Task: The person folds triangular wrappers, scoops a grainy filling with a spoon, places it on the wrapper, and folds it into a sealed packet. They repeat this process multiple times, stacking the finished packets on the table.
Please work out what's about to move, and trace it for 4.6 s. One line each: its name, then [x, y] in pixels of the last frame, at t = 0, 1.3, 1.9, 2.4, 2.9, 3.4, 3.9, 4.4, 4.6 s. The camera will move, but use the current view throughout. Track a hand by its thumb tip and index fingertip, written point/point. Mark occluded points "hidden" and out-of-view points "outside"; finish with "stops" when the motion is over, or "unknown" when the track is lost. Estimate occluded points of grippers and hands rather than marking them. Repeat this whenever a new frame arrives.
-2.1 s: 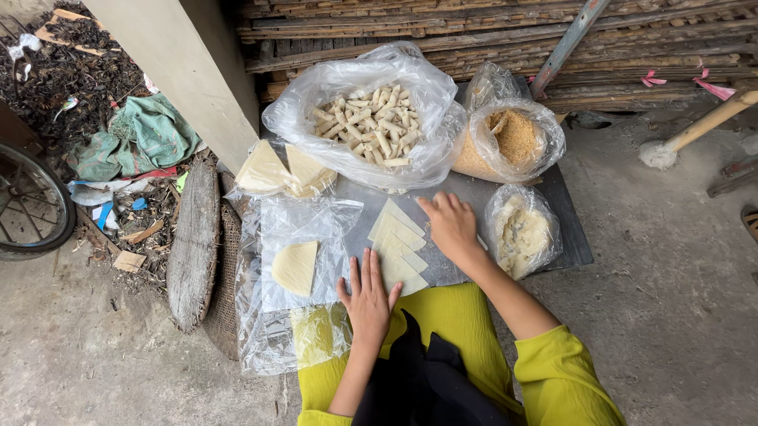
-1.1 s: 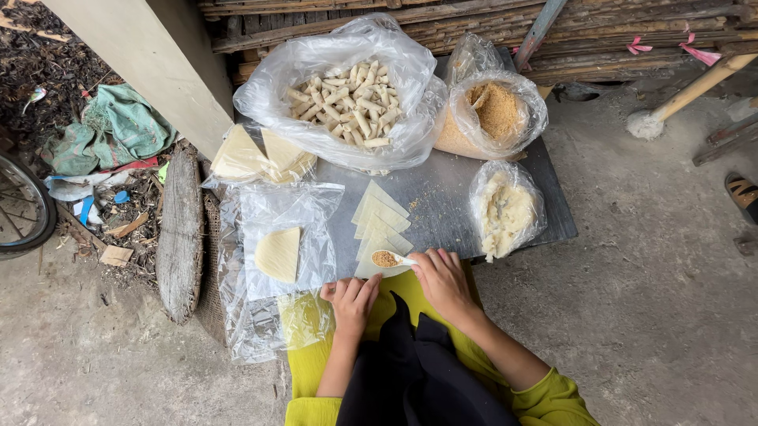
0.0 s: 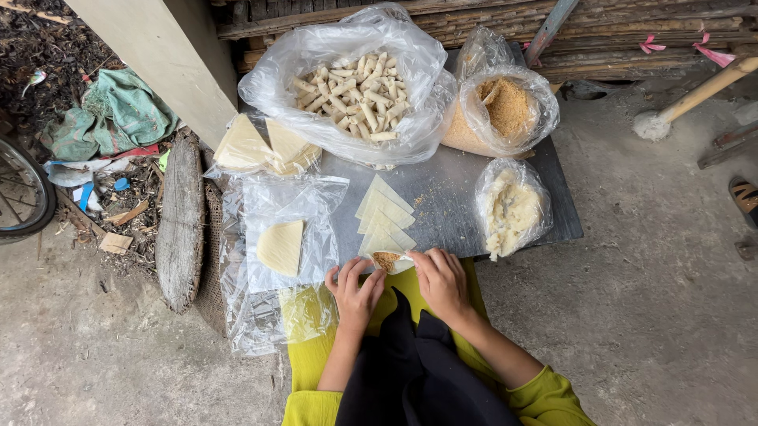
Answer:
white plastic spoon: [391, 257] [440, 222] stops
triangular pastry wrapper: [386, 262] [390, 257] [383, 255] [382, 253] [381, 252] [379, 247] [381, 245] stops
left hand: [381, 275]/[378, 272] [383, 276]/[382, 263] [377, 264]/[375, 256] [383, 269]/[378, 257] [379, 261]/[375, 255] [379, 256]/[374, 251] [377, 249]/[375, 243] stops
right hand: [419, 263]/[414, 251] [397, 269]/[398, 246] [387, 260]/[386, 253] [387, 252]/[390, 250] [387, 252]/[386, 248] [386, 252]/[384, 247] [385, 249]/[385, 237] [385, 245]/[384, 237] [387, 242]/[383, 234]

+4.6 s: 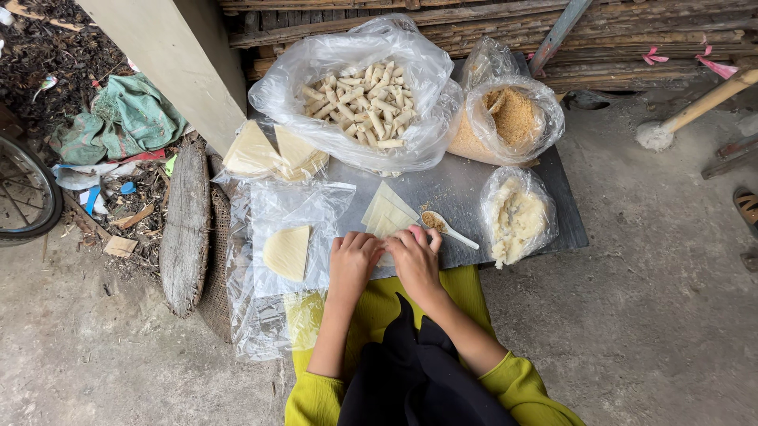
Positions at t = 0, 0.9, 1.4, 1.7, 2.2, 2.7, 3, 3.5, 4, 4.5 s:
white plastic spoon: [444, 227] [444, 227] [444, 227] [444, 227] [444, 227] [446, 219] [542, 125] [521, 123] [454, 195] [405, 248]
triangular pastry wrapper: [384, 244] [379, 234] [381, 228] [404, 212] hidden hidden hidden hidden hidden hidden
triangular pastry wrapper: [385, 228] [385, 228] [385, 228] [385, 228] [385, 228] [400, 252] [406, 253] [406, 255] [407, 250] [405, 249]
left hand: [381, 251]/[379, 243] [375, 242]/[370, 226] [377, 263]/[375, 254] [381, 267]/[377, 259] stops
right hand: [391, 247]/[387, 238] [385, 250]/[385, 229] [387, 232]/[388, 212] [394, 210]/[396, 200] [430, 181]/[437, 159] [468, 219]/[468, 216] [567, 132]/[565, 129] [550, 120]/[542, 117] [481, 199]/[474, 196] [427, 249]/[422, 240]

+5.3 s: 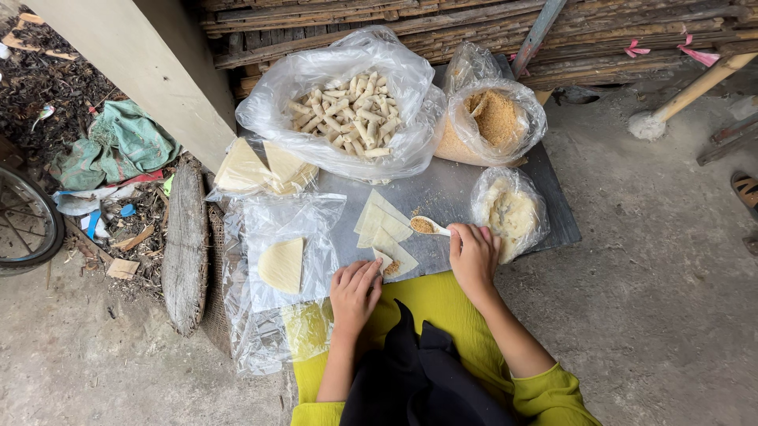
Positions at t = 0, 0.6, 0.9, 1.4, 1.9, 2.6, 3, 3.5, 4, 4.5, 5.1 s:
right hand: [452, 231]/[452, 227] [405, 266]/[407, 255] [389, 283]/[390, 259] [387, 259]/[388, 255] [386, 252]/[385, 246] [387, 263]/[386, 250] [389, 259]/[385, 254] stops

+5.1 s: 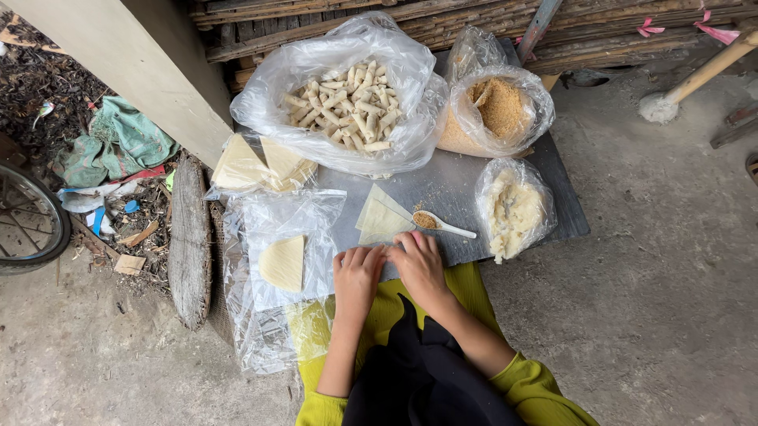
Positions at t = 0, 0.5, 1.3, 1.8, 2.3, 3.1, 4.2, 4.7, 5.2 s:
white plastic spoon: [438, 224] [438, 224] [438, 224] [438, 224] [427, 224] [398, 251] [395, 246] [431, 230] [431, 230]
triangular pastry wrapper: [386, 248] [387, 252] [392, 245] [396, 226] hidden hidden hidden hidden hidden
triangular pastry wrapper: [384, 221] [384, 221] [384, 221] [384, 221] [386, 220] [386, 250] stops
left hand: [382, 258]/[380, 246] [385, 260]/[380, 252] [385, 257]/[383, 241] [377, 250]/[369, 231] [372, 243]/[370, 236] [369, 271]/[369, 263] [369, 273]/[370, 259] [376, 274]/[378, 256] [377, 273]/[378, 259]
right hand: [391, 258]/[391, 252] [390, 258]/[391, 250] [401, 252]/[402, 235] [404, 227]/[400, 216] [444, 220]/[448, 202] [420, 247]/[418, 242] [422, 251]/[415, 241] [419, 254]/[429, 241] [397, 267]/[396, 254]

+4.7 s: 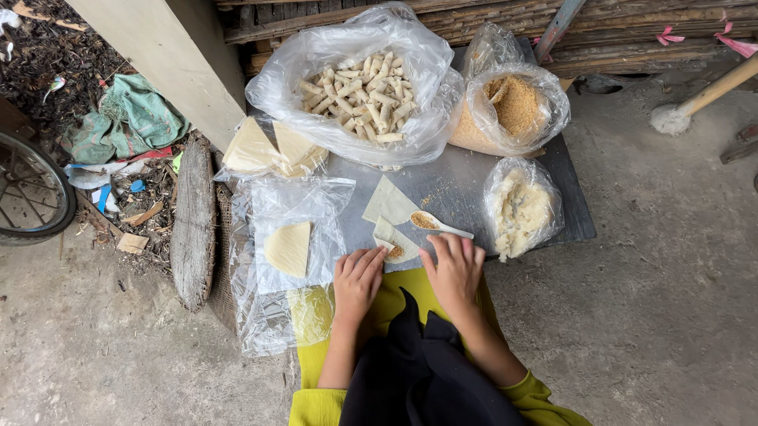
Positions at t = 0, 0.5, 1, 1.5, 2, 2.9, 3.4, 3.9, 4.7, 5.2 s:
left hand: [379, 266]/[383, 248] [381, 265]/[383, 251] [382, 266]/[382, 253] [382, 248]/[380, 244] [388, 253]/[387, 243] [384, 247]/[383, 240] [389, 250]/[386, 243] [392, 253]/[389, 244] [394, 254]/[393, 242] [397, 245]/[398, 223]
right hand: [423, 249]/[434, 237] [400, 260]/[400, 248] [397, 261]/[393, 250] [396, 245]/[393, 242] [398, 245]/[396, 237] [398, 245]/[393, 233] [400, 249]/[397, 240] [399, 247]/[400, 240] [402, 254]/[403, 243] [406, 246]/[410, 227]

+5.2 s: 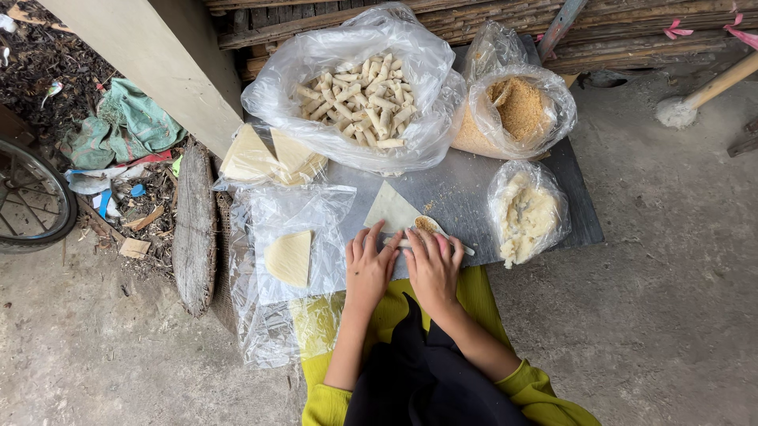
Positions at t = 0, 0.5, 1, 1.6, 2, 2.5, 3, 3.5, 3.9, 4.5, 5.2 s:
white plastic spoon: [435, 228] [435, 228] [435, 230] [541, 119] [514, 106] [500, 172] [416, 246] [414, 245] [450, 214] [453, 220] [453, 220]
triangular pastry wrapper: [397, 243] [404, 136] hidden hidden hidden hidden hidden hidden hidden hidden hidden
triangular pastry wrapper: [390, 209] [390, 209] [394, 206] [391, 206] [390, 206] [402, 241] [401, 241] [401, 241] [401, 242] [403, 241] [399, 236]
left hand: [397, 251]/[398, 228] [384, 240]/[384, 224] [383, 220]/[382, 216] [382, 229]/[386, 210] [385, 222]/[385, 216] [396, 263]/[394, 257] [396, 265]/[396, 259] [393, 265]/[395, 256] stops
right hand: [406, 251]/[410, 232] [420, 173]/[433, 135] [440, 254]/[453, 236] [559, 130]/[566, 121] [526, 115]/[535, 108] [520, 194]/[521, 180] [436, 258]/[436, 242] [437, 258]/[436, 242] [461, 230]/[469, 218] [423, 255]/[427, 250] [405, 268]/[405, 247]

